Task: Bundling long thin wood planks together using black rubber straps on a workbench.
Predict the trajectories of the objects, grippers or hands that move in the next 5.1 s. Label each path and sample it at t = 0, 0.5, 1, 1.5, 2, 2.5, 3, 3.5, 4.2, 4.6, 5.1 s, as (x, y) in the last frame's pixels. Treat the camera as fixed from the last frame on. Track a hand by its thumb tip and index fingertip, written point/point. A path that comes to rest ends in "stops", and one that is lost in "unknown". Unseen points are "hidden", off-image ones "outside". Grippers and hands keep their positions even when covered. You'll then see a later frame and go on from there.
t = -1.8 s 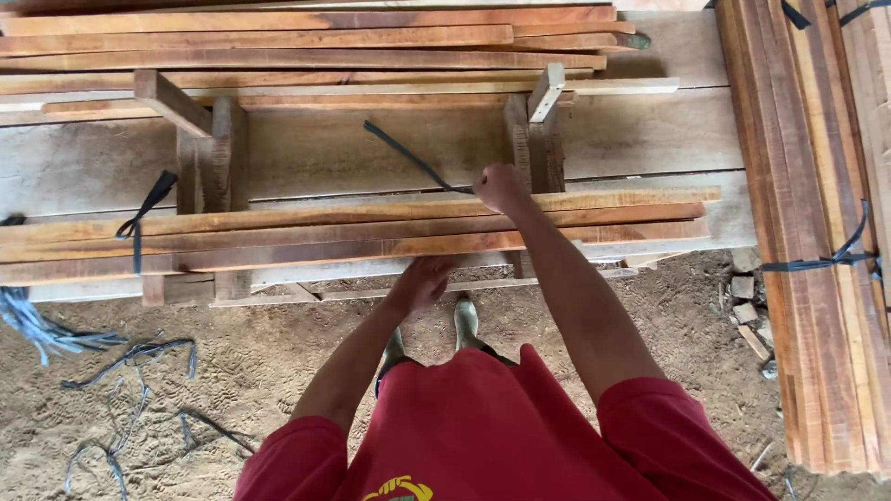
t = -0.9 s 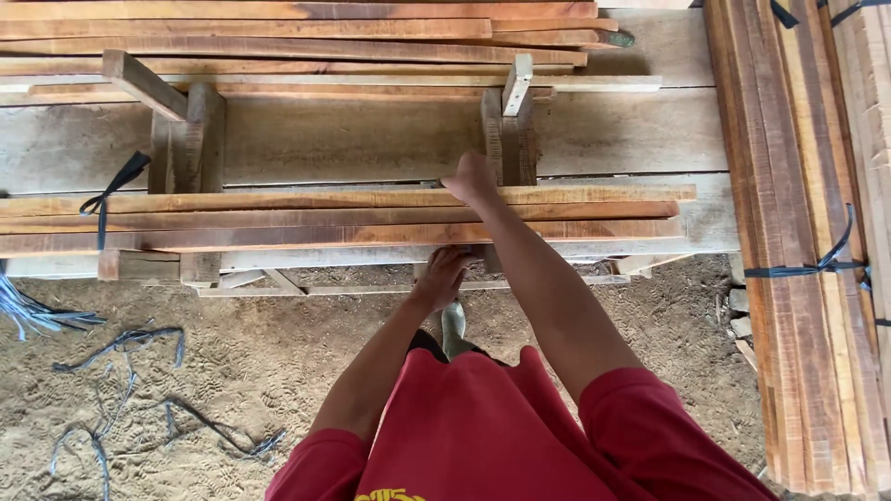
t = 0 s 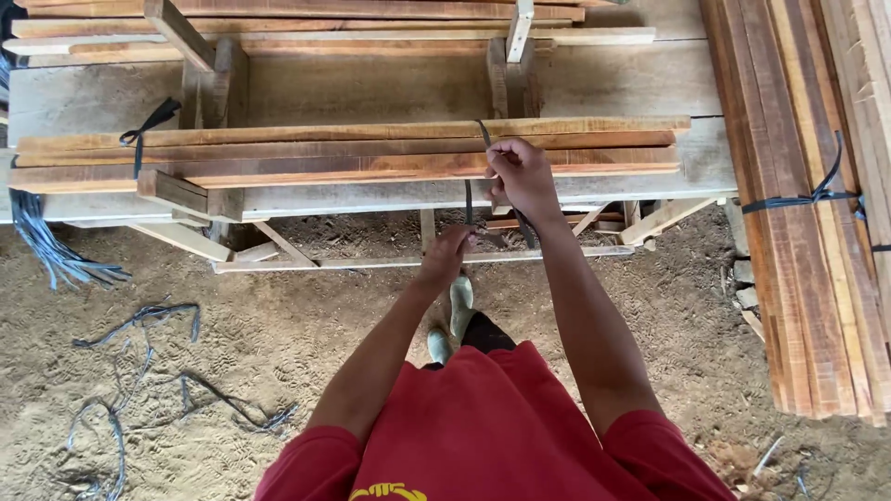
black rubber strap: (486, 142) (488, 103) (481, 74) (475, 84) (474, 99) (478, 108) (481, 106) (485, 112) (476, 127) (470, 143) (468, 131)
left hand: (469, 236)/(476, 228) (481, 171)/(487, 171) (478, 89)/(480, 82) (479, 65)/(472, 85) (475, 76)/(478, 91) (466, 74)/(482, 88) (440, 97)/(450, 105) (451, 68)/(468, 76) (458, 118)/(472, 138) (462, 119)/(473, 139) (467, 137)/(460, 119)
right hand: (490, 155)/(488, 155) (490, 91)/(481, 84) (480, 58)/(476, 48) (486, 64)/(476, 67) (485, 73)/(484, 88) (488, 84)/(481, 74) (516, 76)/(512, 74) (502, 53)/(497, 62) (445, 67)/(451, 82) (430, 107)/(439, 113) (432, 107)/(449, 103)

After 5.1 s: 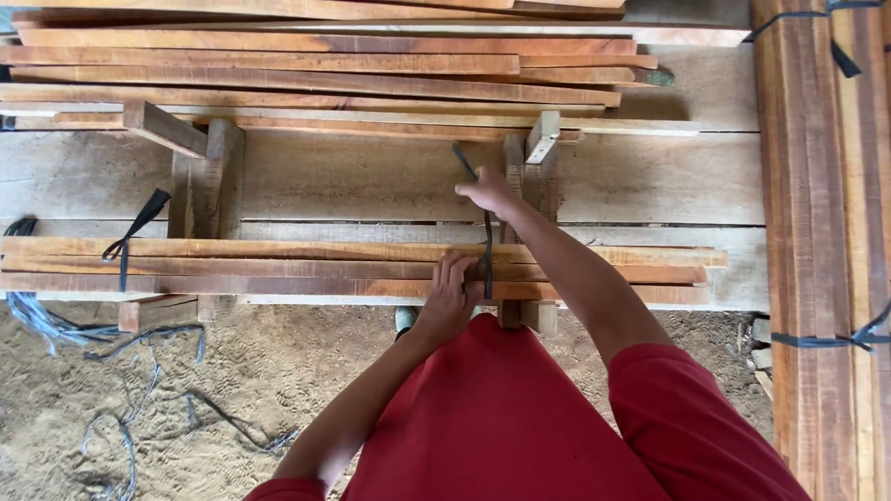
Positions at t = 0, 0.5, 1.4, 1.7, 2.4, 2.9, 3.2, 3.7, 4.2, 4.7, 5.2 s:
black rubber strap: (489, 239) (492, 256) (495, 246) (487, 250) (482, 254) (486, 258) (487, 255) (484, 256) (482, 261) (486, 266) (484, 268)
left hand: (483, 281)/(477, 259) (483, 277)/(467, 257) (477, 244)/(487, 257) (467, 246)/(482, 262) (457, 236)/(473, 252) (475, 258)/(481, 269) (481, 257)/(486, 265) (474, 251)/(479, 265) (470, 256)/(476, 269) (461, 228)/(470, 253) (454, 218)/(467, 235)
right hand: (452, 192)/(472, 178) (499, 194)/(493, 205) (504, 171)/(517, 185) (464, 189)/(474, 207) (459, 197)/(468, 209) (459, 195)/(471, 206) (454, 200)/(466, 199) (453, 198)/(466, 204) (474, 167)/(483, 193) (514, 229)/(516, 249) (497, 273)/(485, 266)

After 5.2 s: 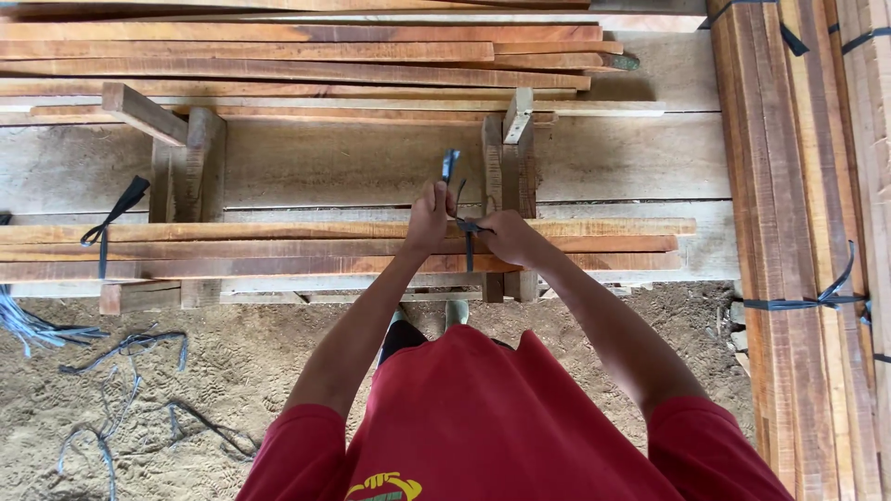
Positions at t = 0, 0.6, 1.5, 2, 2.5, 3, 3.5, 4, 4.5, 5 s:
left hand: (437, 183)/(450, 201) (456, 231)/(459, 223) (473, 211)/(468, 214) (472, 215)/(467, 211) (468, 214)/(464, 214) (470, 212)/(464, 211) (465, 226)/(465, 216) (467, 220)/(450, 213) (463, 219)/(445, 212) (465, 224)/(463, 212)
right hand: (481, 234)/(469, 229) (481, 235)/(470, 227) (496, 215)/(484, 215) (476, 186)/(475, 204) (450, 194)/(462, 171) (478, 219)/(472, 208) (478, 221)/(467, 204) (468, 216)/(473, 216) (461, 207)/(469, 220) (468, 205)/(475, 215)

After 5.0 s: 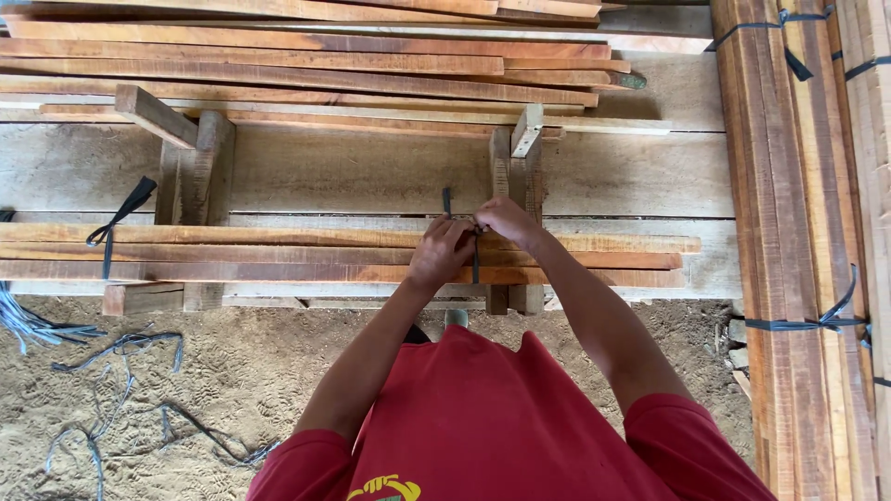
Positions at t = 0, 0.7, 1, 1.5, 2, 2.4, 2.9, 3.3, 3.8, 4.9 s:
bundle of long thin wood planks: (331, 256) (331, 256) (331, 256) (331, 256) (331, 256) (331, 256) (329, 269) (310, 269) (305, 271) (319, 232)
black rubber strap: (475, 232) (475, 232) (475, 233) (469, 236) (469, 239) (474, 244) (462, 261) (454, 264) (446, 262) (444, 202)
left hand: (473, 238)/(472, 227) (472, 233)/(464, 233) (475, 239)/(470, 254) (473, 251)/(467, 264) (469, 249)/(460, 259) (378, 235)/(373, 224) (301, 246)/(290, 237) (224, 239)/(208, 239) (247, 298)/(220, 236) (249, 227)/(241, 211)
right hand: (476, 219)/(483, 230) (468, 206)/(483, 221) (456, 209)/(478, 212) (459, 199)/(469, 201) (464, 199)/(469, 199) (385, 241)/(383, 231) (359, 253)/(380, 251) (403, 267)/(415, 239) (385, 295)/(393, 241) (397, 243)/(416, 209)

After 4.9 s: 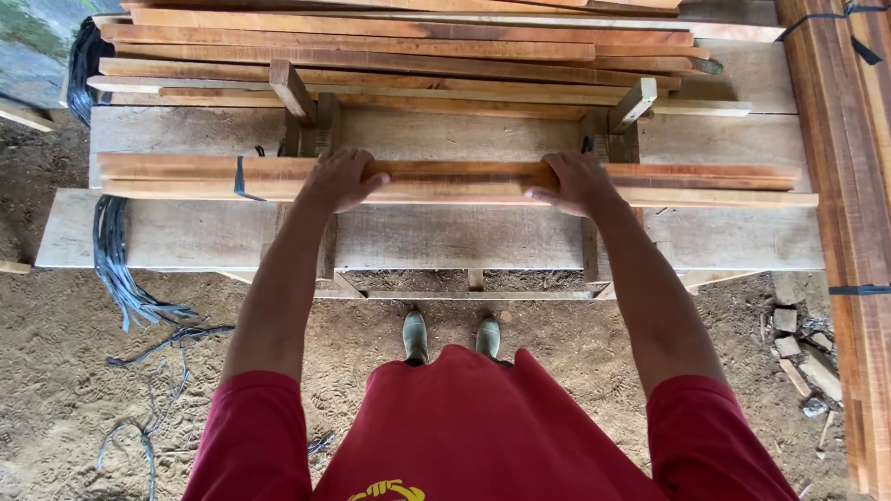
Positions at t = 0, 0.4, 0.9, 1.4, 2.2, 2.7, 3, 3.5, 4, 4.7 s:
bundle of long thin wood planks: (457, 182) (464, 178) (463, 140) (465, 137) (459, 137) (457, 133) (464, 135) (466, 132) (471, 128) (470, 140)
black rubber strap: (588, 146) (591, 146) (588, 109) (600, 132) (555, 176) (550, 173) (552, 178) (575, 177) (596, 139) (586, 148)
left hand: (383, 181)/(370, 169) (383, 202)/(372, 156) (389, 165)/(381, 117) (406, 166)/(407, 115) (362, 162)/(373, 109) (364, 160)/(370, 110) (363, 156)/(371, 111) (454, 167)/(450, 107) (569, 177)/(586, 106) (567, 171)/(574, 123)
right hand: (530, 192)/(544, 162) (537, 202)/(552, 159) (533, 163)/(549, 122) (515, 166)/(520, 111) (551, 164)/(551, 114) (550, 161)/(551, 110) (548, 164)/(550, 113) (589, 166)/(565, 115) (671, 164)/(676, 109) (675, 168)/(673, 129)

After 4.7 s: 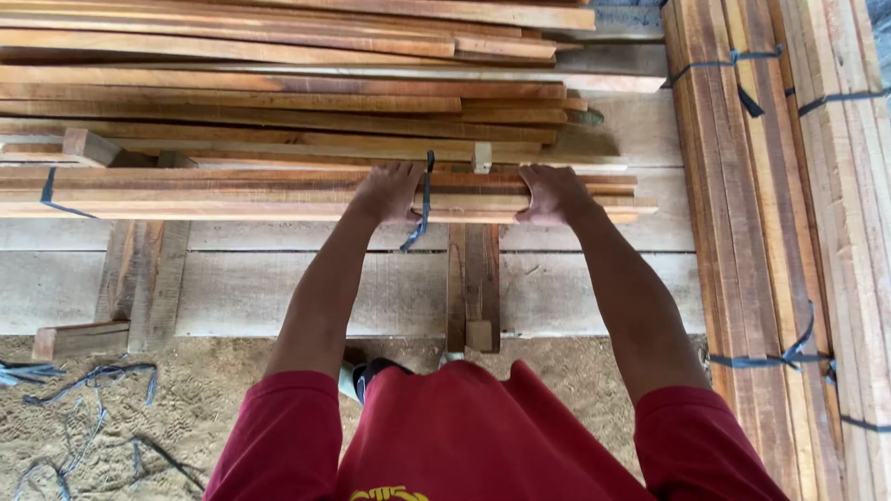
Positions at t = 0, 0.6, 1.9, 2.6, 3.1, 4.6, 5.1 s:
bundle of long thin wood planks: (278, 195) (281, 189) (286, 191) (281, 190) (283, 217) (276, 213) (295, 211)
black rubber strap: (426, 198) (426, 190) (412, 191) (403, 190) (407, 220) (390, 223) (407, 218)
left hand: (414, 219)/(416, 171) (403, 204)/(413, 156) (201, 216)/(197, 162) (208, 209)/(193, 160) (207, 237)/(189, 197) (205, 244)/(178, 194) (223, 243)/(215, 181)
right hand: (520, 220)/(523, 177) (511, 211)/(525, 153) (329, 219)/(319, 168) (303, 216)/(320, 169) (303, 243)/(325, 200) (319, 263)/(324, 199) (341, 244)/(338, 177)

